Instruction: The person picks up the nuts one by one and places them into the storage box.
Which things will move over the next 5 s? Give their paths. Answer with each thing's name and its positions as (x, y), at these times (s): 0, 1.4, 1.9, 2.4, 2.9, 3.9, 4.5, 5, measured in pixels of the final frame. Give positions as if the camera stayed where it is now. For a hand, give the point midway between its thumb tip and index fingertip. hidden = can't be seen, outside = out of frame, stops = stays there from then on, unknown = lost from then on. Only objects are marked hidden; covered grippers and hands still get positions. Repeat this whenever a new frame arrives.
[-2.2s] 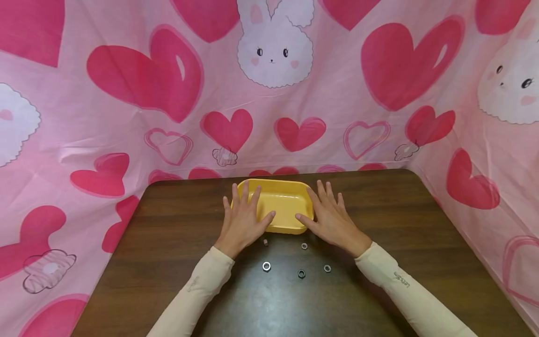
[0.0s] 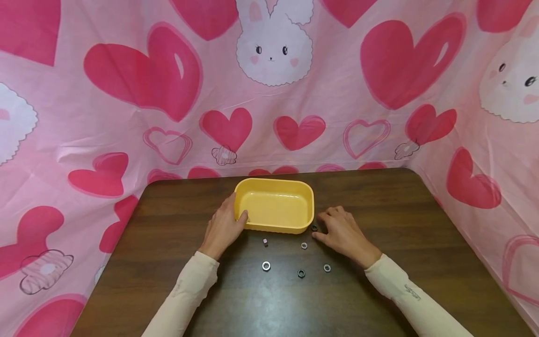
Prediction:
black hex nut: (314, 228) (318, 228) (321, 224) (320, 220) (318, 217) (314, 214) stops
right hand: (316, 229) (320, 231) (323, 227) (322, 223) (319, 221) (315, 217) stops

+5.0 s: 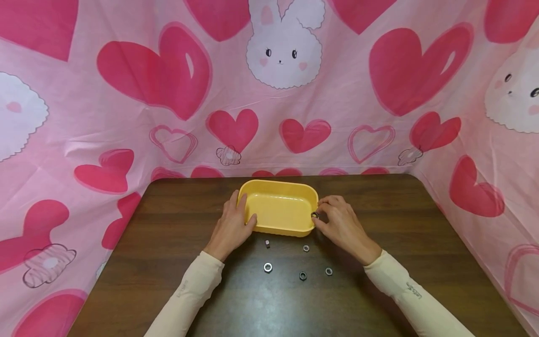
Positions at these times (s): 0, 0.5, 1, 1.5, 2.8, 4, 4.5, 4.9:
black hex nut: (314, 215) (310, 213) (304, 209) (300, 208) (296, 211) (287, 210) (284, 209) (280, 207)
right hand: (315, 218) (312, 215) (305, 213) (301, 213) (296, 214) (287, 214) (285, 212) (282, 210)

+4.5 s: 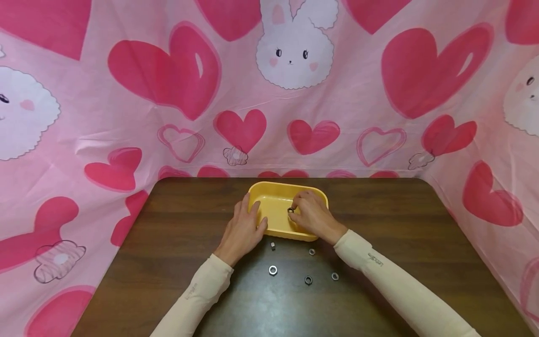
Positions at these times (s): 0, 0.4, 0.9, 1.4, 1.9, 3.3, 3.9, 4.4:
black hex nut: (291, 211) (287, 209) (286, 208) (282, 208) (281, 209) (277, 213) stops
right hand: (291, 214) (288, 212) (287, 210) (283, 211) (281, 212) (279, 212) (286, 211) (298, 210)

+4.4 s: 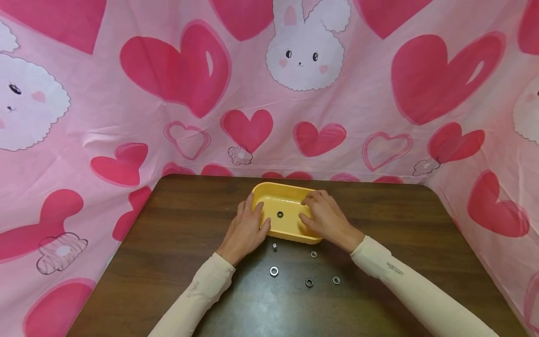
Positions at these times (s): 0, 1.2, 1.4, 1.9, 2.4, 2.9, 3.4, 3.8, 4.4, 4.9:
left hand: (265, 214) (266, 214) (266, 215) (266, 215) (266, 215) (262, 219) (258, 222) (260, 226) (262, 239) (268, 248)
right hand: (302, 212) (316, 214) stops

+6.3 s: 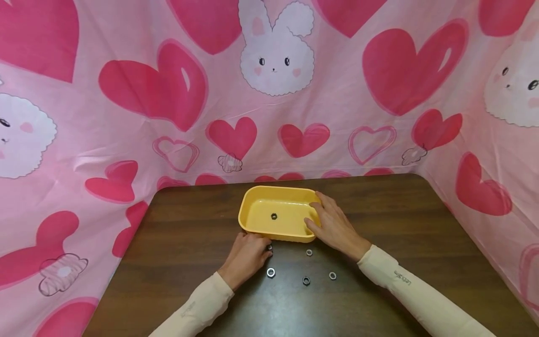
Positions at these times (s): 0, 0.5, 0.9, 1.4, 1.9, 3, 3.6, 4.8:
small silver nut: (270, 248) (270, 247) (270, 248) (270, 248) (273, 247) (280, 229) (281, 220) (285, 215)
left hand: (270, 254) (270, 253) (269, 254) (267, 252) (272, 254) (283, 233) (284, 224) (288, 218)

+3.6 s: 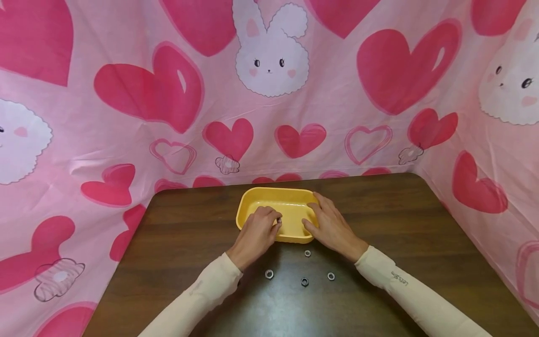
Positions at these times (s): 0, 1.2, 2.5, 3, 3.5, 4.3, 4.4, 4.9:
small silver nut: (279, 221) (283, 216) (295, 212) (299, 213) (298, 214) (295, 218) stops
left hand: (281, 225) (286, 219) (296, 216) (301, 220) (298, 219) (295, 218) (292, 220) (287, 222)

